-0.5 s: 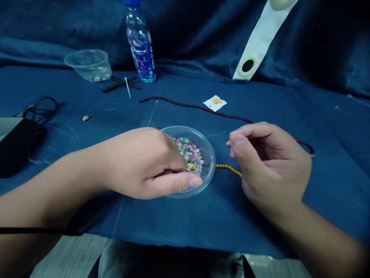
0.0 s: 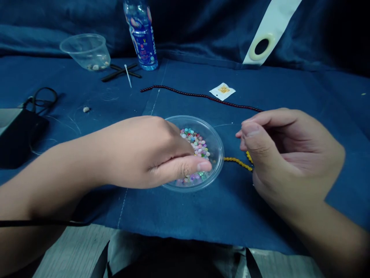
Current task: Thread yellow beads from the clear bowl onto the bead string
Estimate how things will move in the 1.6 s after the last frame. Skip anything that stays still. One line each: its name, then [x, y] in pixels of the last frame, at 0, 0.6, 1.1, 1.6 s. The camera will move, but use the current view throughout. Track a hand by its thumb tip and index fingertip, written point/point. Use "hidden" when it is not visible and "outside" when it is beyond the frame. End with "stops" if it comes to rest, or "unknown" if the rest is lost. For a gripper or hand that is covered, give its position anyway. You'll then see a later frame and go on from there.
left hand: [207, 168]/[171, 175] [202, 167]/[171, 177] [205, 171]/[172, 181] [207, 162]/[181, 168]

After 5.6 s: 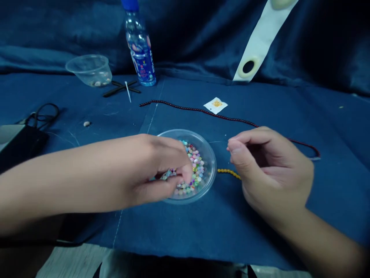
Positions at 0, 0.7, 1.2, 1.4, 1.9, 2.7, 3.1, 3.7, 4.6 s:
yellow bead string on clear thread: [234, 174] [240, 173] [258, 167] [259, 167] [258, 168] [243, 176] [244, 176] [240, 177] [240, 176]
yellow bead: hidden [197, 152] [197, 150] [197, 150] [198, 151] [205, 157] [212, 162] [224, 172] hidden
right hand: [230, 143]/[231, 148] [236, 148]/[238, 152] [233, 154]/[237, 158] [231, 155]/[234, 158] [230, 156]/[233, 162] [215, 157]/[212, 162] [204, 167]/[202, 157] [227, 162]/[230, 170] [236, 143]/[237, 151]

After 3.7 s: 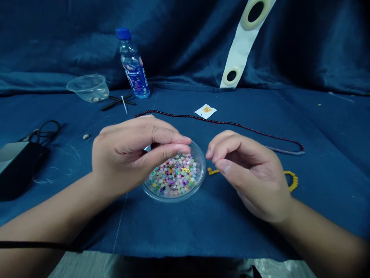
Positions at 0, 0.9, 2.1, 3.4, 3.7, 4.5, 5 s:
yellow bead string on clear thread: [219, 171] [225, 173] [216, 172] [221, 171] [220, 171] [216, 172] [227, 171]
yellow bead: hidden hidden [179, 137] [181, 137] [181, 137] [180, 135] [189, 153]
left hand: [191, 150]/[192, 150] [168, 170]/[168, 171] [181, 142]/[179, 138] [184, 140]/[181, 136] [184, 139]/[181, 135] [184, 140]/[181, 135] [192, 162]/[195, 155]
right hand: [211, 161]/[214, 167] [219, 144]/[220, 150] [215, 153]/[216, 159] [217, 153]/[218, 157] [218, 154]/[219, 158] [213, 153]/[215, 157] [204, 160]/[201, 165]

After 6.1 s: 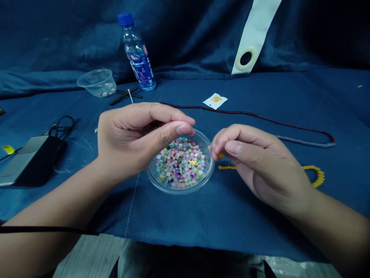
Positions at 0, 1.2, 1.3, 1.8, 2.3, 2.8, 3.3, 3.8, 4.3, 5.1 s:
yellow bead string on clear thread: [233, 168] [230, 170] [311, 175] [220, 172] [226, 171] [225, 171] [226, 172] [225, 168] [224, 161] [233, 161]
left hand: [192, 130]/[194, 127] [203, 157]/[212, 158] [205, 157]/[212, 160] [200, 157]/[207, 163] [195, 172]/[181, 180] [189, 165]/[198, 173] [192, 163]/[189, 163] [196, 168]/[186, 178] unknown
right hand: [221, 143]/[217, 157] [213, 158]/[214, 156] [204, 170]/[207, 158] [205, 156]/[208, 156] [211, 144]/[213, 150] [211, 148]/[213, 153] [215, 146]/[214, 151] [217, 145]/[215, 147] [227, 137]/[224, 138] [233, 133]/[231, 136]

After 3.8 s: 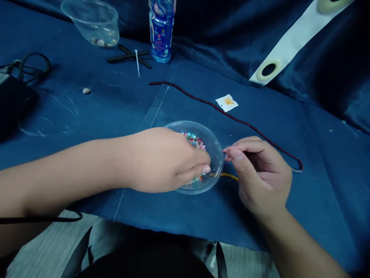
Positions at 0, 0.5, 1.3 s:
yellow bead string on clear thread: [232, 177] [233, 170] [241, 173]
right hand: [229, 152]/[228, 154] [240, 148]/[239, 149] [248, 146]/[246, 149]

